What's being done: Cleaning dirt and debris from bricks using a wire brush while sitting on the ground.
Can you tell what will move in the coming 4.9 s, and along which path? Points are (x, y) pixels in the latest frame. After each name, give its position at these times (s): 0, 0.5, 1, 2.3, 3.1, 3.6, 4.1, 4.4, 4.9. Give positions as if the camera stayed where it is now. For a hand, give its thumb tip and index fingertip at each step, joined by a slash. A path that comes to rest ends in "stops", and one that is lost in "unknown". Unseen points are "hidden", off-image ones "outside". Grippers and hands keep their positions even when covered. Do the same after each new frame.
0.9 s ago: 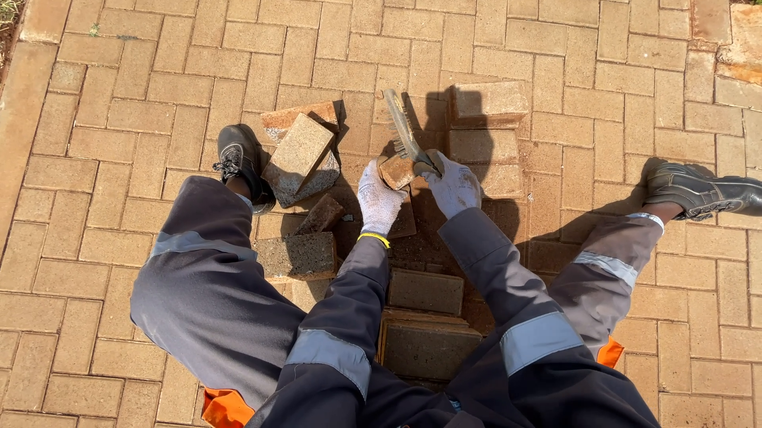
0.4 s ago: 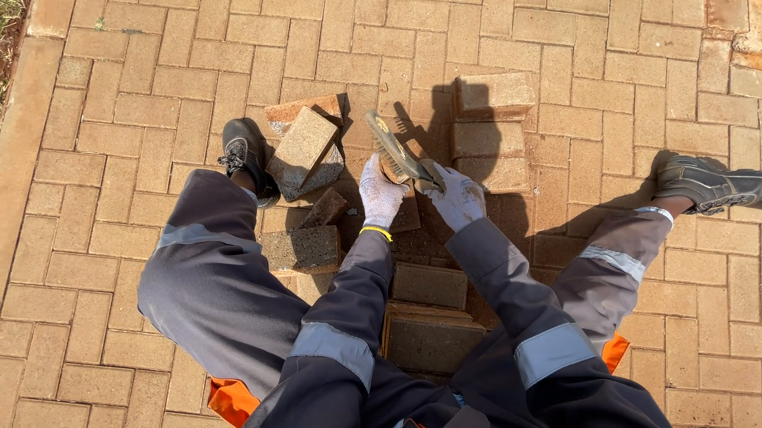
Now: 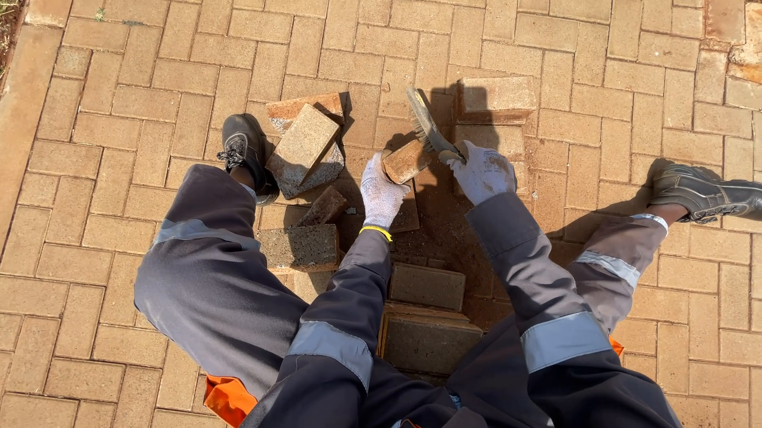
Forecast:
wire brush: (430, 126) (435, 128) (417, 169) (398, 149) (435, 161) (422, 182) (428, 223) (424, 226) (438, 228)
angle-cut orange-brown brick: (406, 160) (409, 154) (397, 164) (387, 164) (360, 178) (353, 178) (362, 123) (358, 101) (367, 79)
left hand: (409, 180)/(394, 151) (409, 182)/(390, 149) (407, 181)/(389, 150) (404, 183)/(388, 149) (370, 196)/(351, 159) (352, 197)/(332, 164) (368, 129)/(337, 108) (348, 132)/(334, 125) (391, 204)/(383, 204)
right hand: (448, 164)/(452, 150) (456, 175)/(462, 155) (460, 195)/(459, 176) (434, 161)/(440, 159) (456, 192)/(457, 188) (435, 211)/(440, 206) (453, 245)/(458, 235) (445, 256)/(449, 237) (463, 248)/(473, 237)

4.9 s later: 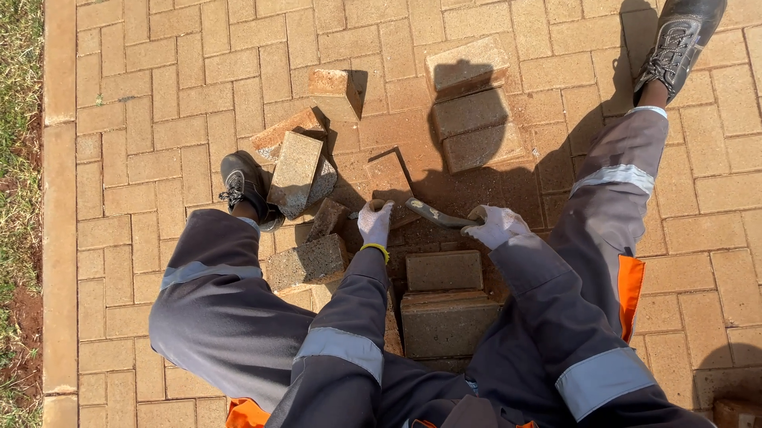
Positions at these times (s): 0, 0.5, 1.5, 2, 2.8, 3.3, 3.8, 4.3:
wire brush: (435, 215) (471, 199) (479, 188) (477, 187) (471, 179) (477, 183) (459, 191) (455, 207)
dusty brown rectangular brick: (391, 187) (394, 181) (404, 177) (405, 184) (401, 199) stops
tan rectangular brick with reddish sides: (466, 68) (466, 68) (466, 68) (466, 68) (469, 66) (440, 101) (391, 167) (390, 167)
left hand: (390, 202)/(384, 204) (422, 194)/(374, 195) (422, 189)/(382, 169) (425, 190)/(384, 193) (449, 100)/(441, 41) (441, 114)/(412, 88) (392, 163)/(363, 150) (384, 147)/(351, 140)
right hand: (463, 228)/(473, 214) (482, 213)/(490, 207) (496, 190)/(497, 187) (493, 189)/(496, 189) (481, 186)/(484, 178) (487, 193)/(486, 190) (475, 195)/(476, 196) (457, 234)/(471, 231)

